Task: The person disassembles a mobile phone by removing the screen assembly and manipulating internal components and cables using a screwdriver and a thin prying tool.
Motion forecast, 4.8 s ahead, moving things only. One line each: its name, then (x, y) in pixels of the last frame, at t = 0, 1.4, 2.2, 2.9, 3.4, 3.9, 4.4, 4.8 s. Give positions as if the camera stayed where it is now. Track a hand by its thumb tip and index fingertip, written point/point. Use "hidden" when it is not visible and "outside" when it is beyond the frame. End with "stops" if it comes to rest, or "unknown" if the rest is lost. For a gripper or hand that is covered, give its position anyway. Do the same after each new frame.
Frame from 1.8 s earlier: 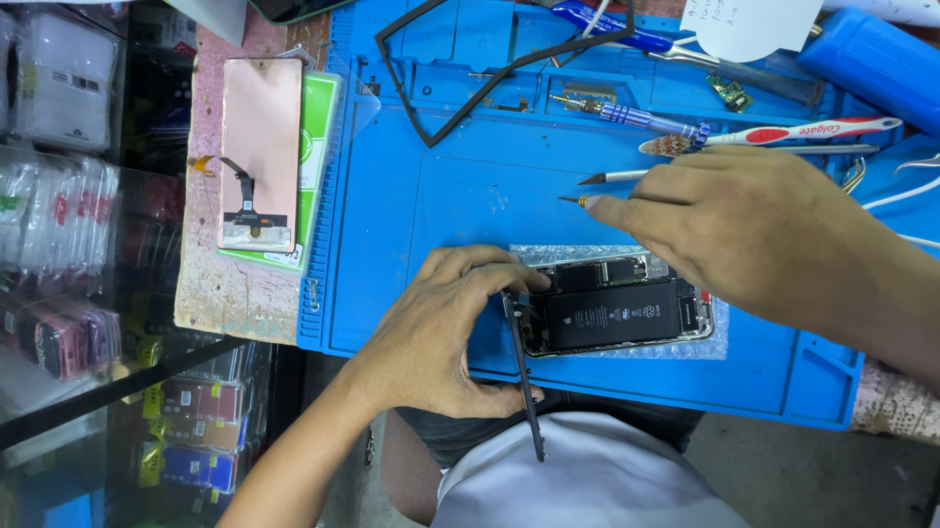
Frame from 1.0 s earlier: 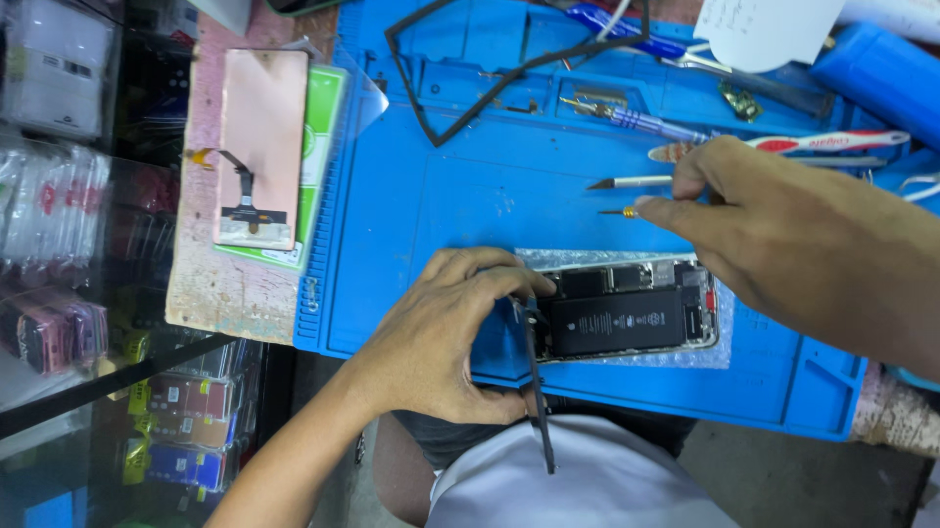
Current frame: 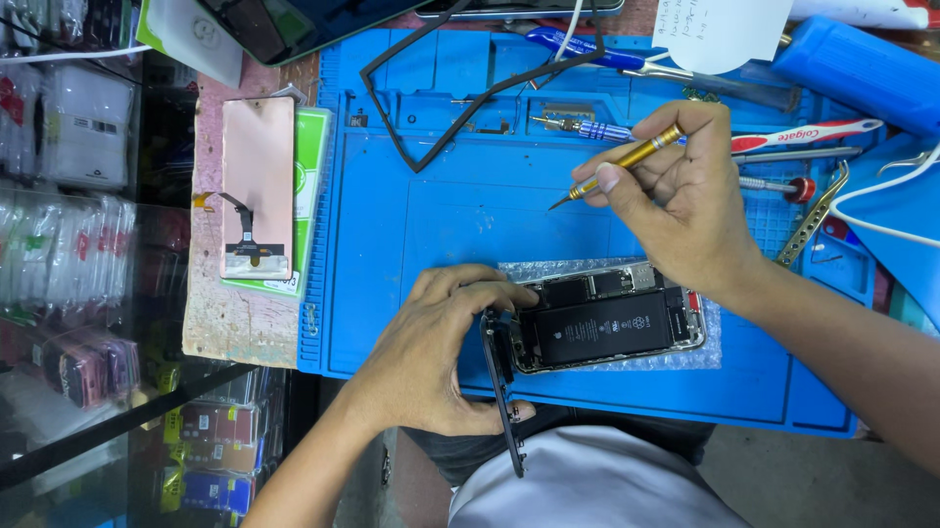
gold precision screwdriver: (624, 161) (611, 236) (602, 239) (599, 239) (600, 215) (601, 217) (601, 222) (597, 233)
right hand: (611, 173)/(645, 133) (587, 253)/(624, 198) (578, 253)/(612, 201) (579, 252)/(609, 196) (586, 235)/(608, 174) (585, 238)/(607, 176) (583, 242)/(605, 182) (581, 247)/(609, 191)

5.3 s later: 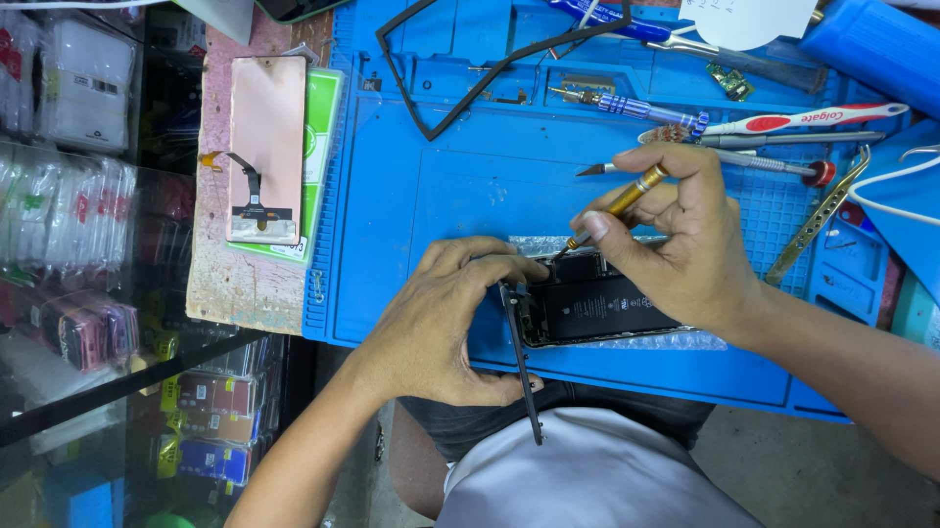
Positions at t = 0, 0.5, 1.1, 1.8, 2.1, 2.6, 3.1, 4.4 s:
gold precision screwdriver: (617, 205) (556, 263) hidden hidden hidden hidden hidden hidden
open phone body with battery: (605, 301) (585, 312) (590, 314) (582, 315) (582, 314) (579, 314) (571, 317) (610, 297)
right hand: (597, 221)/(629, 163) (571, 288)/(584, 244) (569, 281)/(598, 246) (601, 281)/(602, 253) (599, 284)/(595, 256) (610, 261)/(618, 251) (615, 281)/(631, 260) (662, 238)/(625, 220)

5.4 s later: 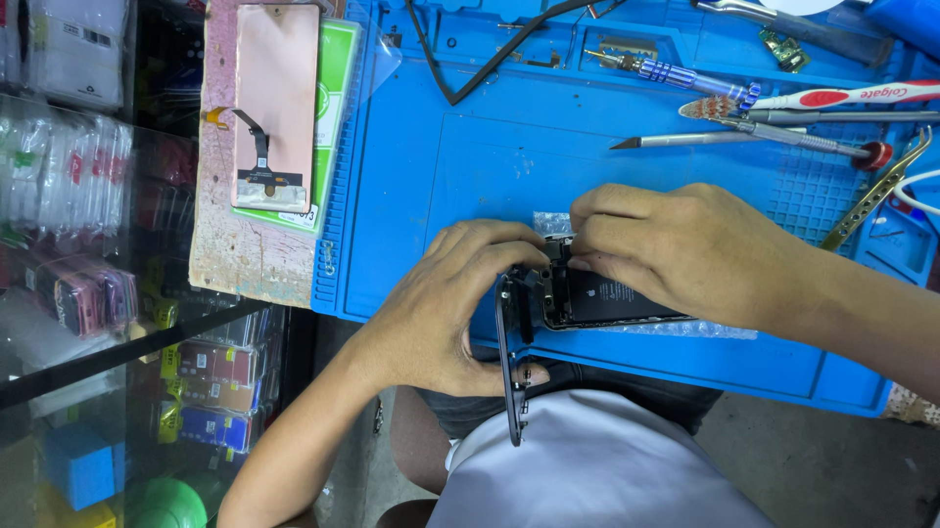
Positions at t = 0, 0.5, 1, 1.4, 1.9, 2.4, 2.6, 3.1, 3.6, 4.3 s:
black phone screen assembly: (510, 358) (527, 369) (556, 374) (552, 368) (550, 365) (543, 371) (543, 369) (547, 357) (545, 354) (489, 365)
open phone body with battery: (611, 298) (625, 285) (606, 294) (601, 294) (603, 299) (601, 302) (591, 303) (587, 306) (588, 311) (630, 283)
right hand: (584, 274)/(576, 250) (616, 190)/(619, 149) (611, 268)/(639, 244) (608, 269)/(645, 241) (638, 299)/(608, 259) (644, 278)/(622, 255) (649, 283)/(639, 251) (629, 276)/(604, 241) (616, 269)/(596, 239) (778, 450)/(782, 416)

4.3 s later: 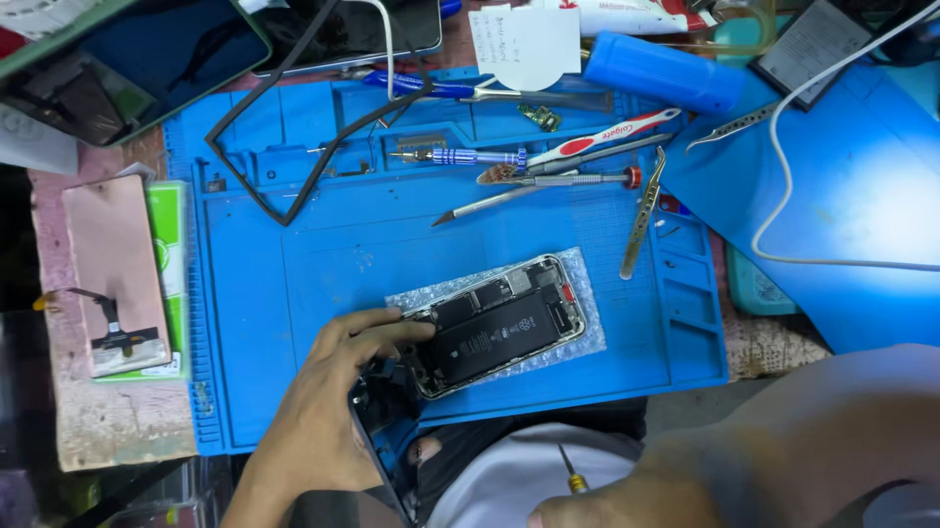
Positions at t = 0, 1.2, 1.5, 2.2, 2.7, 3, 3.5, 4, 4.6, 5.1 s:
gold precision screwdriver: (576, 481) (403, 116) (408, 121) hidden hidden hidden hidden hidden hidden hidden
black phone screen assembly: (388, 437) (419, 422) (423, 421) (426, 425) (435, 418) (433, 411) (424, 411) (430, 419) (430, 427) (432, 420)
black rectangular adhesive frame: (316, 117) (316, 117) (316, 117) (305, 118) (230, 87) (23, 196) hidden hidden hidden hidden
left hand: (435, 444)/(412, 331) (421, 457)/(413, 338) (423, 454)/(415, 336) (426, 456)/(414, 335) (420, 461)/(415, 341) (426, 462)/(423, 342) (420, 457)/(417, 336) (419, 461)/(413, 338) (422, 458)/(418, 334) (423, 451)/(413, 333)
right hand: (645, 433)/(634, 403) (382, 128)/(398, 106) (390, 132)/(400, 108) (359, 154)/(367, 139) (333, 136)/(329, 120) (154, 205)/(120, 183) (83, 236)/(29, 187) (371, 160)/(371, 145) (393, 149)/(389, 141) (404, 226)/(408, 205)

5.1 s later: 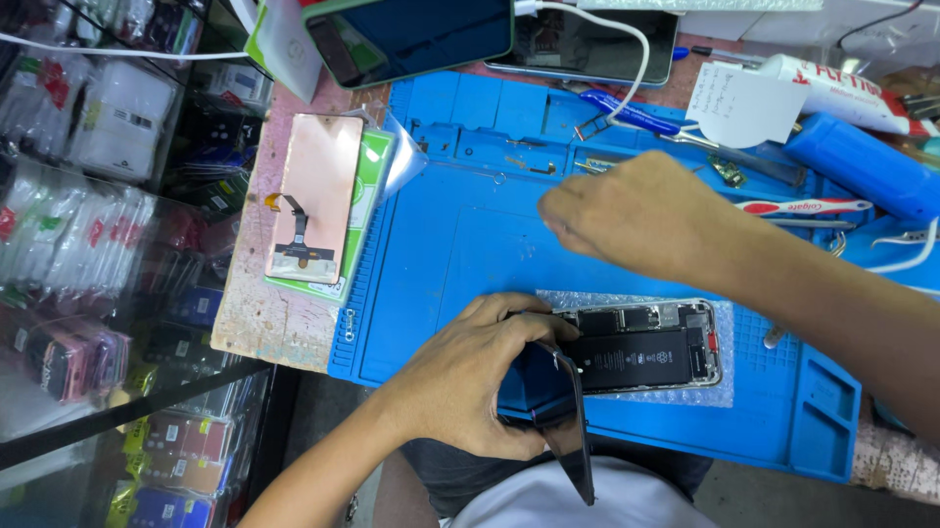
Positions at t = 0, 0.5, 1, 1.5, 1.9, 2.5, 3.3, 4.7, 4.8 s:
gold precision screwdriver: hidden (616, 204) (639, 195) (615, 201) (614, 203) (622, 213) (672, 299) (653, 310) (654, 310)
left hand: (535, 440)/(561, 329) (548, 441)/(564, 328) (544, 435)/(557, 331) (543, 435)/(562, 327) (544, 435)/(562, 327) (544, 438)/(557, 331) (544, 426)/(558, 323) stops
right hand: (562, 232)/(570, 215) (598, 214)/(585, 182) (621, 208)/(647, 168) (601, 209)/(630, 179) (598, 210)/(625, 179) (605, 225)/(631, 190) (659, 313)/(699, 281) (637, 323)/(672, 288) (637, 323)/(673, 288)

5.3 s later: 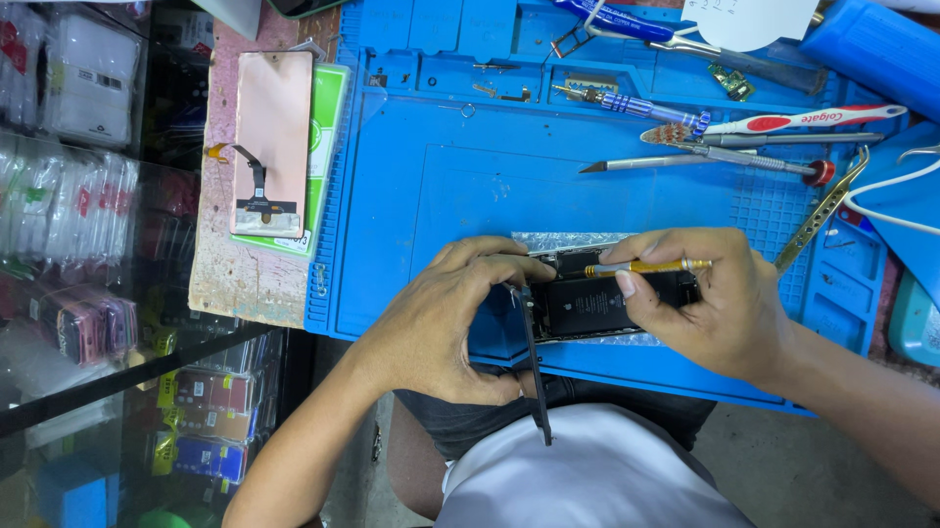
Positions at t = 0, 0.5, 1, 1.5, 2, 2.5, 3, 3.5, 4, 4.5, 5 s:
gold precision screwdriver: (643, 268) (646, 270) (645, 271) (646, 267) (646, 248) (644, 246) (649, 250) (650, 253) (646, 254) (645, 259) (636, 278)
right hand: (621, 278)/(661, 245) (623, 279)/(667, 246) (623, 279)/(666, 246) (626, 274)/(669, 241) (630, 260)/(665, 221) (627, 258)/(660, 218) (629, 259)/(669, 219) (630, 262)/(669, 223) (626, 265)/(665, 225) (622, 270)/(662, 230) (613, 288)/(646, 257)

